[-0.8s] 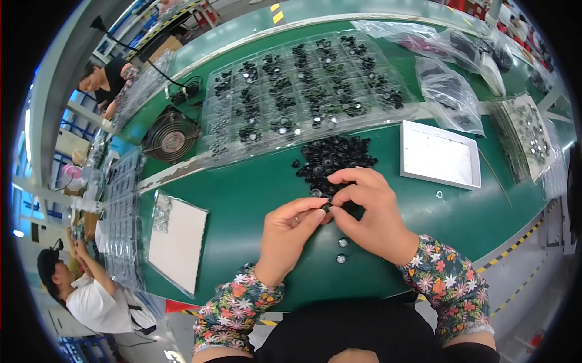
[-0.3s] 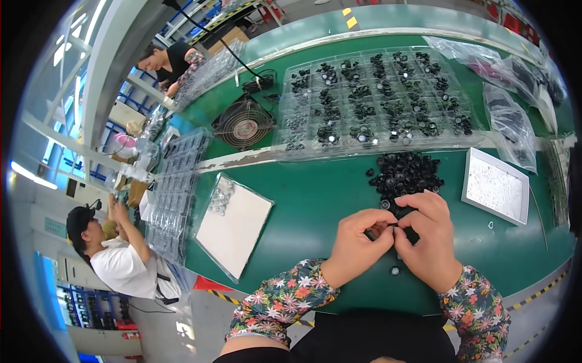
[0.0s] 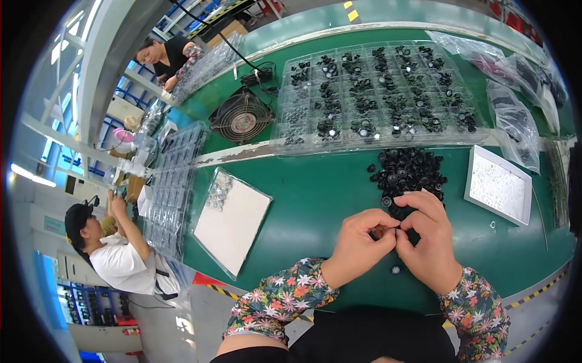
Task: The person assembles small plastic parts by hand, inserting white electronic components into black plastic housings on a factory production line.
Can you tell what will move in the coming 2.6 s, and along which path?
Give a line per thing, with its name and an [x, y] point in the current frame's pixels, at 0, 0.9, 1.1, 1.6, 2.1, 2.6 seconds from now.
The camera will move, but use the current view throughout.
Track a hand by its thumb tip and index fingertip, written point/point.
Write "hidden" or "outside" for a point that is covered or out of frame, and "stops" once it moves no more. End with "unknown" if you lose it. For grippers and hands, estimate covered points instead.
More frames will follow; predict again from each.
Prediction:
small round black plastic housing with white insert: [397, 227] [398, 222] [390, 218] [392, 217] [387, 216] [383, 214]
left hand: [396, 231]/[401, 225] [398, 227]/[403, 213] [388, 227]/[398, 207] [389, 227]/[398, 206] [389, 228]/[395, 206] [386, 224]/[392, 204]

